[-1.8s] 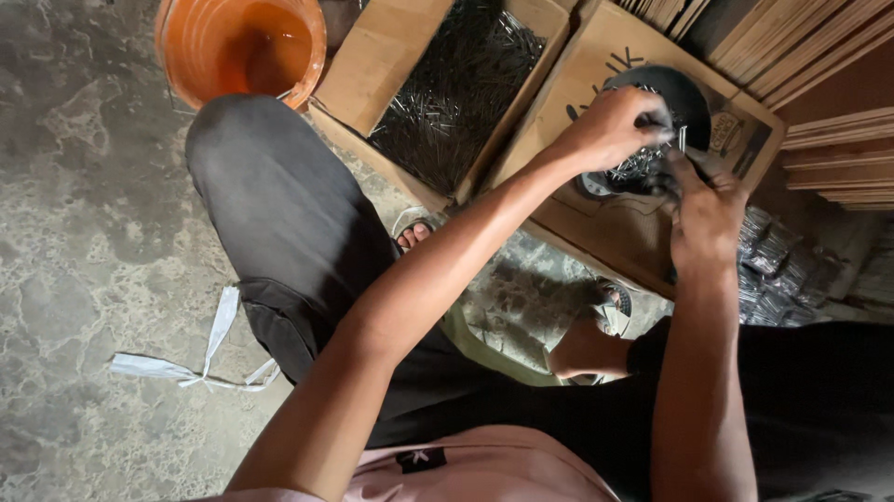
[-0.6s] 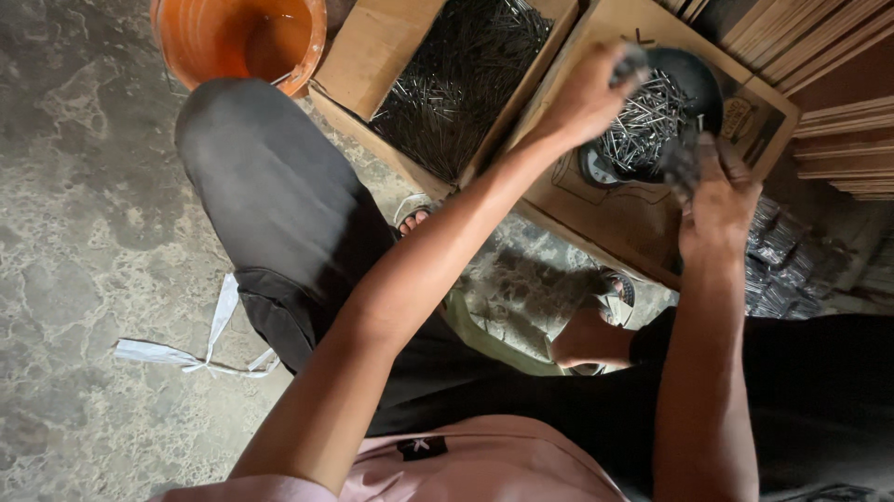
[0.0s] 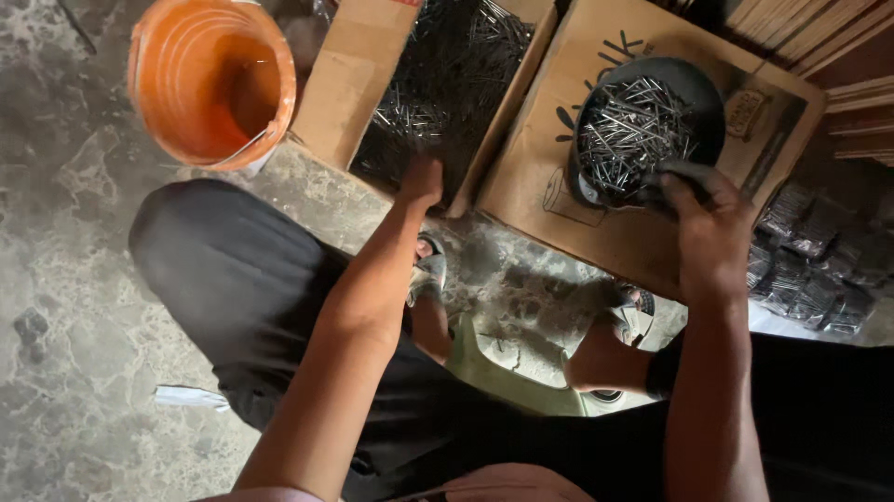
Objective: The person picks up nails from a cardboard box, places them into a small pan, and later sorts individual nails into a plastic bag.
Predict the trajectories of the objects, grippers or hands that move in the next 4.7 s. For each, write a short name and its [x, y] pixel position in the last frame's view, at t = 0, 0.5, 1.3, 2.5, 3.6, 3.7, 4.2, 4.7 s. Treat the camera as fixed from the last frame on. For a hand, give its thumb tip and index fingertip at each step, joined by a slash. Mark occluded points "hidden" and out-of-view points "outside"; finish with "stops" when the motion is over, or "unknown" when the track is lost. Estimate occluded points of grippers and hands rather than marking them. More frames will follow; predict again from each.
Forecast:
handful of steel nails: hidden hidden hidden hidden hidden hidden [437, 114] [649, 165]
left hand: [433, 181]/[435, 176] [437, 192]/[439, 194] [446, 190]/[445, 190] [662, 187]/[663, 141] [445, 187]/[445, 189] [443, 188]/[444, 191] [440, 133]/[439, 118] [665, 175]/[655, 164]
right hand: [669, 184]/[667, 169] [660, 181]/[657, 167] [676, 189]/[668, 173] [676, 196]/[662, 174] [657, 186]/[633, 175] [658, 183]/[635, 172] [685, 193]/[666, 180] [641, 219]/[628, 213]

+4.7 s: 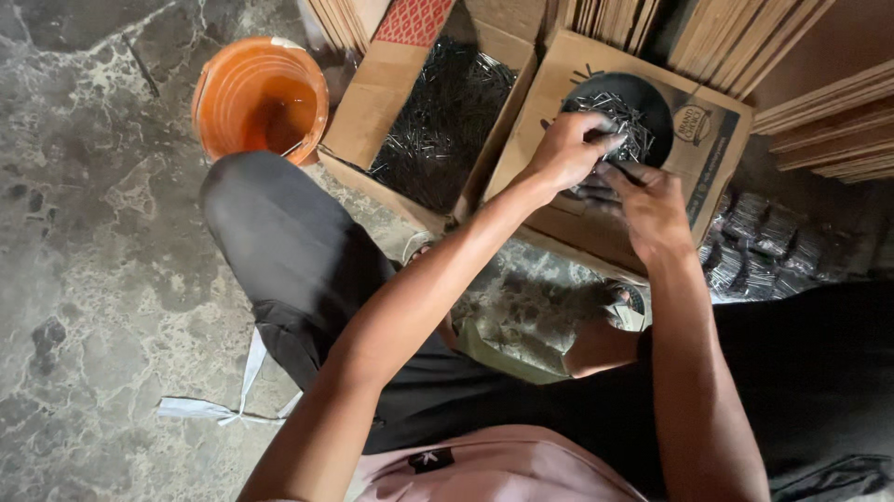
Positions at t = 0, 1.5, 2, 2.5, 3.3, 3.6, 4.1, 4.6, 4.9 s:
handful of steel nails: [610, 135] [609, 104] [627, 120] [630, 119] [605, 97] [602, 97] hidden hidden hidden
left hand: [622, 140]/[615, 137] [616, 105]/[613, 102] [629, 128]/[627, 121] [633, 131]/[631, 124] [611, 102]/[607, 95] [609, 100]/[605, 94] [528, 46]/[478, 38] [709, 250]/[692, 248] [688, 324]/[676, 314]
right hand: [606, 168]/[597, 167] [629, 157]/[627, 152] [620, 158]/[616, 152] [617, 162]/[614, 154] [652, 143]/[652, 132] [652, 144]/[650, 137] [676, 150]/[683, 137] [735, 256]/[739, 247] [707, 344]/[709, 343]

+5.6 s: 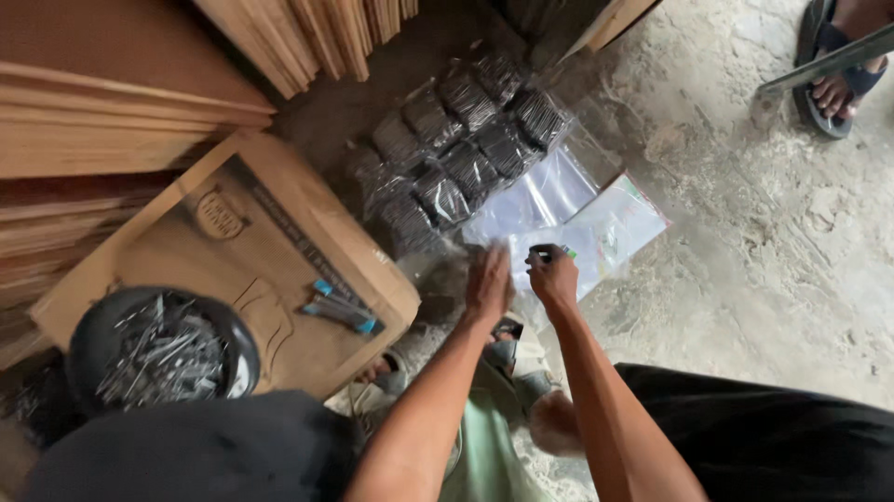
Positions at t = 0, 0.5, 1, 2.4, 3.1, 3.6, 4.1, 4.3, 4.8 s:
clear plastic bag: hidden hidden [532, 206] [218, 379] outside outside outside outside outside
left hand: [507, 274]/[505, 253] [496, 265]/[504, 242] [493, 264]/[499, 231] [160, 463]/[187, 439] outside outside outside outside outside
right hand: [533, 253]/[534, 249] [537, 212]/[542, 195] [535, 212]/[538, 214] [302, 356]/[270, 354] outside/[162, 486] outside outside outside outside

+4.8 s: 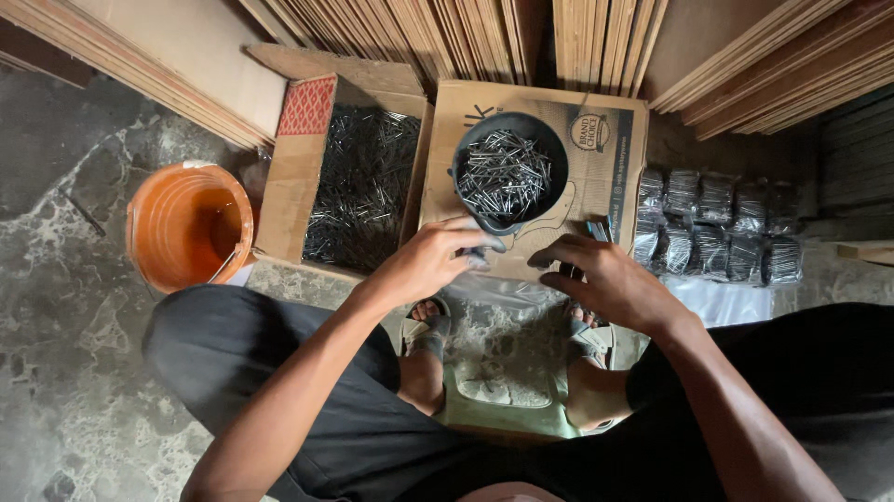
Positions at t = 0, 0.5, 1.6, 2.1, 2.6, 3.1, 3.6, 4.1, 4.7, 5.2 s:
clear plastic bag: [506, 272] [524, 255] [519, 272] [535, 266] [527, 264] [516, 257] [509, 265] [504, 271] [531, 274] [518, 266]
left hand: [477, 262]/[498, 242] [498, 257]/[491, 249] [476, 278]/[488, 276] [506, 281]/[518, 275] [493, 269]/[511, 261] [485, 267]/[474, 237] [469, 273]/[460, 257] [485, 280]/[478, 274] [500, 277]/[514, 272] [479, 249]/[498, 249]
right hand: [546, 287]/[535, 263] [566, 275]/[565, 260] [539, 278]/[558, 277] [550, 272]/[569, 248] [551, 275]/[559, 258] [552, 265]/[562, 252] [536, 286]/[550, 271] [537, 286]/[539, 278] [571, 271]/[550, 263] [562, 267]/[537, 262]

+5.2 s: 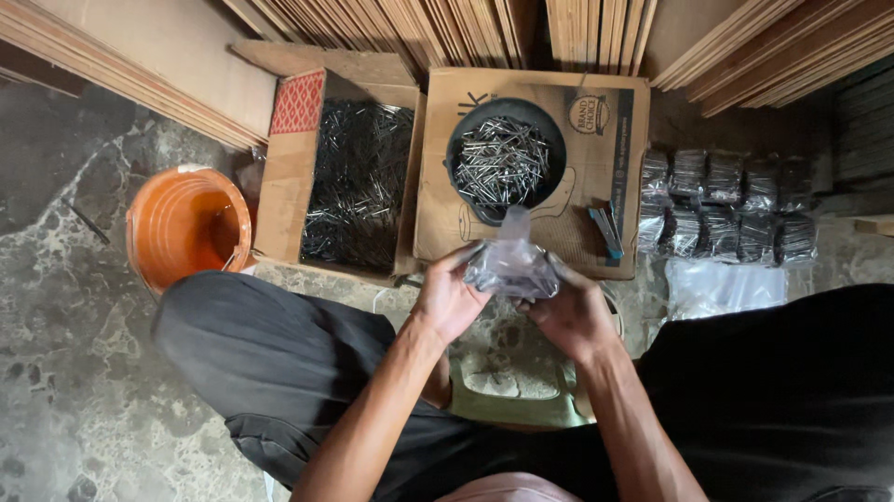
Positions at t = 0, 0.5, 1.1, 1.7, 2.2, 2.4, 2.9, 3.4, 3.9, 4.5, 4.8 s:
clear plastic bag: [513, 259] [526, 256] [520, 245] [519, 230] [521, 233] [519, 229] [507, 229] [509, 223] [512, 230] [515, 229] [519, 228]
left hand: [471, 243]/[491, 242] [491, 254]/[498, 234] [494, 263]/[494, 237] [499, 253]/[489, 232] [502, 262]/[492, 244] [494, 267]/[488, 245] [498, 254]/[479, 254] [482, 262]/[483, 245] [494, 259]/[484, 266] [493, 256]/[491, 264] [498, 248]/[490, 262]
right hand: [558, 259]/[533, 254] [569, 253]/[543, 246] [516, 280]/[523, 249] [544, 265]/[545, 258] [540, 269]/[561, 258] [561, 273]/[575, 261] [554, 273]/[571, 271] [553, 270]/[554, 271] [557, 264]/[563, 269] [553, 263]/[563, 269] [560, 266]/[565, 271]

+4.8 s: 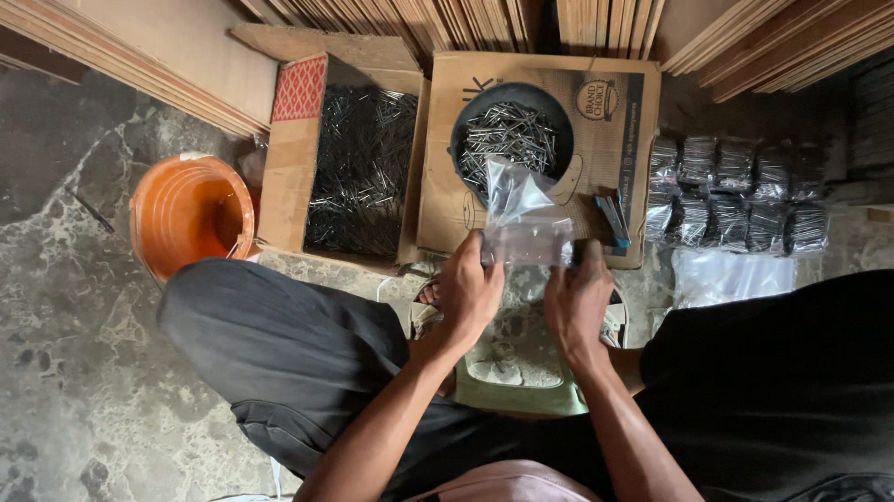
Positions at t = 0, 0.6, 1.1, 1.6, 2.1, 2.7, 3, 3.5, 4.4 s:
clear plastic bag: [524, 216] [524, 208] [527, 223] [519, 223] [517, 227] [519, 226] [524, 225] [509, 239] [516, 253]
left hand: [502, 237]/[494, 251] [497, 241]/[489, 232] [484, 236]/[498, 227] [482, 234]/[497, 243] [482, 247]/[478, 249] [481, 250]/[488, 244] [483, 253]/[492, 252] [471, 270]/[455, 254] [483, 267]/[468, 267]
right hand: [565, 256]/[570, 261] [561, 251]/[549, 267] [559, 255]/[557, 257] [560, 260]/[557, 251] [557, 266]/[559, 265] [555, 271]/[553, 256] [563, 270]/[559, 262] [545, 259]/[553, 262] [555, 264]/[554, 263]

